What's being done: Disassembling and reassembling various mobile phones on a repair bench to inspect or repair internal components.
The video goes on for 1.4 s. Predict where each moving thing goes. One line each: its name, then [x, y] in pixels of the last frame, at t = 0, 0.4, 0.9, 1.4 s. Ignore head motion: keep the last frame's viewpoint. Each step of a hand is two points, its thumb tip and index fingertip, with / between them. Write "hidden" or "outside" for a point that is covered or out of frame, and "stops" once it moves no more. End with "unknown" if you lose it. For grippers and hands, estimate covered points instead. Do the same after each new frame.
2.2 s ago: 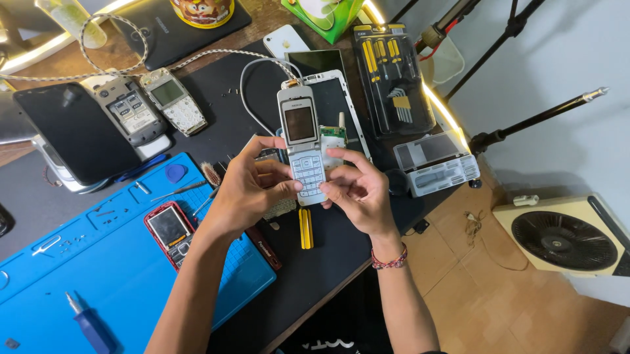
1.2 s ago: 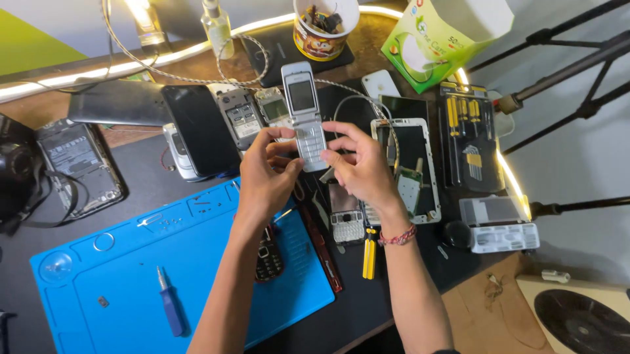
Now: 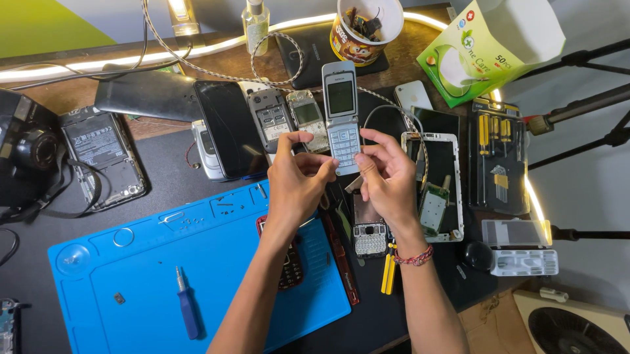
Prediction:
left hand: [333, 162]/[312, 140] [335, 164]/[310, 137] [334, 166]/[328, 147] [328, 167]/[317, 144]

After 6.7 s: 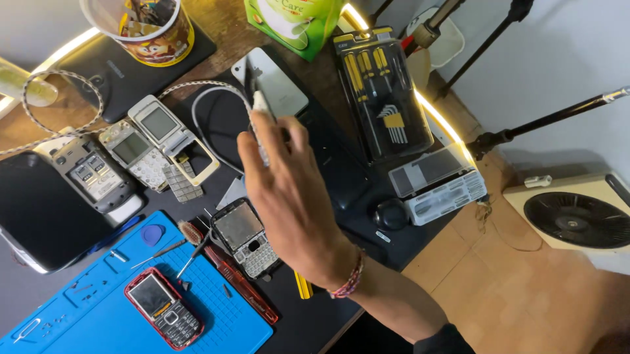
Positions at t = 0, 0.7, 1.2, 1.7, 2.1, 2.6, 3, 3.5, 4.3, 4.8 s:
white tablet frame: [262, 128] [261, 130] [287, 169] [305, 162] stops
green and white phone board with antenna: hidden hidden [282, 157] [314, 168] [310, 183] [307, 211] [291, 216] [304, 195] [310, 191] [307, 197]
right hand: [260, 161]/[249, 140] [278, 161]/[248, 139] [267, 173]/[257, 129] [307, 163]/[316, 140] [306, 176]/[311, 154] [299, 251]/[314, 225] [304, 264]/[311, 235] [295, 226]/[303, 202] [299, 208]/[311, 181] [293, 228]/[295, 213]

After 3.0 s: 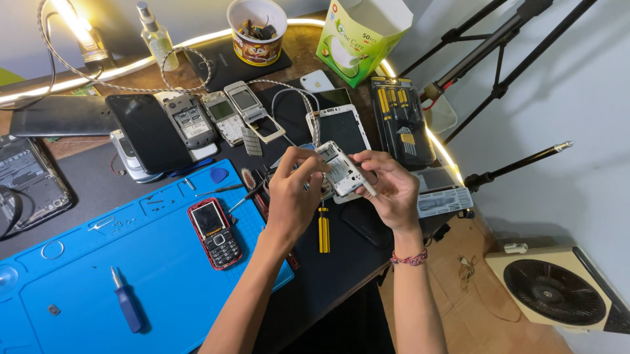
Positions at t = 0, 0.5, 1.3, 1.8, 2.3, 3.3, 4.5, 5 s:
blue phone faceplate: [314, 160] [314, 160] [314, 160] [314, 160] [314, 171] [324, 175] [287, 154] [220, 103]
small pale plastic piece: [287, 158] [287, 158] [287, 158] [287, 158] hidden hidden hidden [209, 149]
left hand: [315, 168]/[324, 172] [313, 166]/[319, 156] [323, 199]/[320, 182] [320, 190]/[316, 184] [287, 171]/[291, 157] [312, 174]/[306, 161] [240, 171]/[238, 146] [198, 160]/[199, 139]
right hand: [354, 188]/[363, 168] [348, 168]/[356, 152] [348, 162]/[359, 147] [342, 174]/[347, 162] [317, 186]/[329, 169] [328, 187]/[335, 171] [291, 161]/[296, 140] [223, 110]/[223, 89]

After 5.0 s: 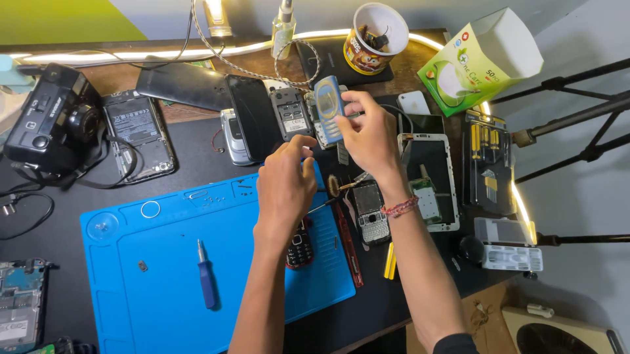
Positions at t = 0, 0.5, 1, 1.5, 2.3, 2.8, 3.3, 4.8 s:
grey rubber keypad: [343, 152] [343, 152] [341, 162] [326, 117] [332, 122] [332, 122] [332, 122] hidden
black and silver QWERTY phone: [371, 212] [371, 212] [371, 212] [371, 212] [380, 209] [395, 189] [372, 184] [328, 120]
left hand: [308, 164]/[314, 144] [308, 162]/[315, 145] [305, 160]/[311, 144] [305, 160]/[311, 144] [353, 179]/[358, 161] [393, 182]/[381, 184] [368, 180]/[375, 177] [311, 153]/[312, 147]
right hand: [340, 119]/[345, 99] [340, 171]/[345, 136] [339, 182]/[341, 148] [328, 136]/[328, 96] [380, 221]/[392, 192] [403, 200]/[419, 195] [368, 217]/[395, 205] [331, 177]/[331, 162]

